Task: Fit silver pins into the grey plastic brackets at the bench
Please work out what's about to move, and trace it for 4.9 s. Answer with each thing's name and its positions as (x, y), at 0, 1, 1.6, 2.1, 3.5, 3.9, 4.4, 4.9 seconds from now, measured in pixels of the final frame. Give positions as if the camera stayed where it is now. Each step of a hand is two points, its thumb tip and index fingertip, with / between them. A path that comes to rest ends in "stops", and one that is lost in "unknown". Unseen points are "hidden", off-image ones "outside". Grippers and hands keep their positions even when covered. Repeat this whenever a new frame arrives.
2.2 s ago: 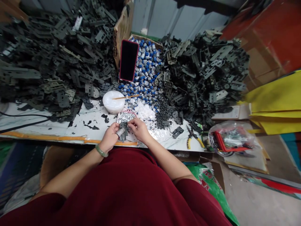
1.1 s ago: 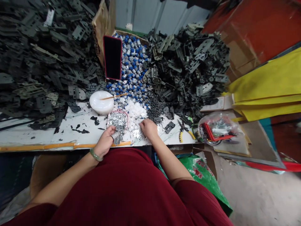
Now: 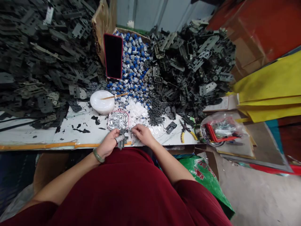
grey plastic bracket: (122, 138) (120, 137) (122, 141) (123, 142) (122, 140) (122, 140) (121, 143) (116, 136)
left hand: (127, 137)/(122, 135) (125, 135)/(121, 132) (127, 142)/(123, 137) (128, 142)/(124, 138) (126, 140)/(125, 135) (125, 140)/(126, 134) (126, 143)/(122, 139) (120, 134)/(116, 129)
right hand: (133, 129)/(131, 130) (128, 130)/(127, 130) (128, 133)/(129, 133) (160, 119)/(158, 118) (125, 136)/(130, 136) (124, 135)/(125, 134) (129, 114)/(129, 113) (131, 105)/(130, 103)

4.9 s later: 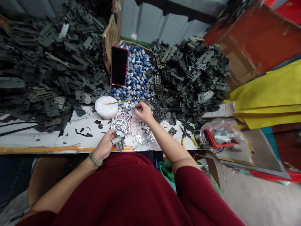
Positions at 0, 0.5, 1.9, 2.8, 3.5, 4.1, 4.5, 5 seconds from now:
grey plastic bracket: (119, 141) (114, 136) (106, 134) (114, 137) (121, 143) (125, 146) (124, 147) (122, 144)
grey plastic cover plate: hidden hidden hidden (137, 118) (123, 139) (126, 143) (125, 145) (123, 142)
small blue and silver motor: (137, 107) (117, 133) hidden hidden hidden hidden hidden hidden
left hand: (123, 139)/(119, 133) (117, 132)/(111, 130) (109, 130)/(105, 127) (118, 133)/(115, 130) (126, 146)/(124, 137) (126, 147)/(129, 140) (124, 147)/(129, 143) (126, 146)/(125, 141)
right hand: (134, 110)/(133, 109) (120, 129)/(122, 132) (137, 92)/(132, 96) (140, 117)/(141, 120) (127, 140)/(129, 142) (129, 147)/(128, 143) (127, 147)/(126, 142) (149, 130)/(149, 131)

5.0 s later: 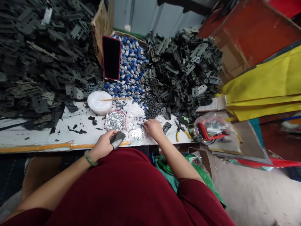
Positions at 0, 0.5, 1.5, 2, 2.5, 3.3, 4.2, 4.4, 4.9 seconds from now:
grey plastic bracket: (118, 139) (115, 139) (119, 139) (118, 139) (122, 142) (121, 146) (112, 137) (105, 135) hidden
grey plastic cover plate: (119, 137) (115, 138) (119, 138) (118, 139) (122, 141) (121, 144) (112, 137) (105, 135) hidden
left hand: (122, 141)/(121, 136) (120, 136)/(120, 133) (121, 140)/(122, 137) (122, 133)/(124, 135) (122, 142)/(120, 140) (122, 147)/(122, 145) (116, 130)/(116, 127) (111, 129)/(109, 129) (60, 114)/(67, 110)
right hand: (145, 124)/(144, 125) (123, 134)/(120, 134) (122, 134)/(123, 133) (142, 121)/(142, 123) (122, 135)/(125, 136) (120, 153)/(126, 142) (109, 148)/(110, 136) (104, 148)/(105, 137) (119, 123)/(120, 123)

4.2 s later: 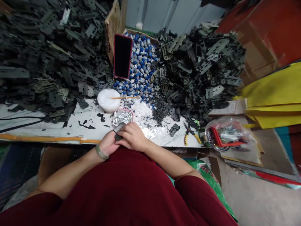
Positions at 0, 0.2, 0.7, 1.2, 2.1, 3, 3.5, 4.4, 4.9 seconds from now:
grey plastic bracket: (119, 135) (113, 133) hidden hidden hidden hidden hidden hidden hidden
grey plastic bracket: hidden hidden hidden (93, 118) (110, 131) (120, 131) (123, 134) (128, 135) (128, 138)
grey plastic cover plate: (119, 135) (113, 132) hidden hidden hidden hidden hidden hidden hidden
left hand: (123, 128)/(123, 126) (118, 127)/(116, 127) (72, 109)/(79, 106) (88, 123)/(93, 122) (113, 131)/(110, 127) (125, 131)/(119, 128) (127, 135)/(121, 130) (132, 136)/(128, 131) (132, 139)/(128, 134)
right hand: (115, 145)/(117, 133) (111, 145)/(113, 135) (126, 122)/(127, 122) (129, 122)/(129, 122) (126, 120)/(125, 122) (124, 125)/(122, 126) (125, 129)/(123, 130) (139, 127)/(139, 129) (132, 133)/(132, 134)

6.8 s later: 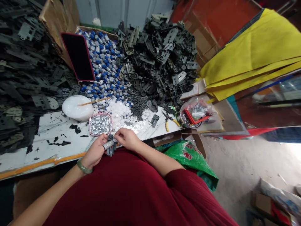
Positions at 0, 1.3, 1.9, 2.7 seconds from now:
grey plastic bracket: (111, 144) (111, 144) (109, 144) (106, 151)
left hand: (115, 144)/(110, 141) (115, 140)/(111, 140) (115, 141)/(112, 137) (112, 153)/(107, 144)
right hand: (115, 136)/(115, 137) (143, 122)/(142, 123) (137, 123)/(136, 124) (105, 144)/(111, 140)

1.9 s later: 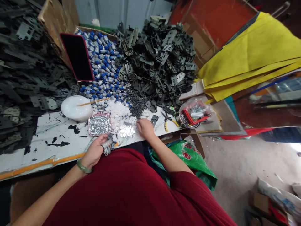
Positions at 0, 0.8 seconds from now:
grey plastic bracket: (109, 144) (105, 151)
left hand: (114, 142)/(111, 137) (111, 153)/(107, 144)
right hand: (136, 123)/(135, 124) (104, 144)/(111, 140)

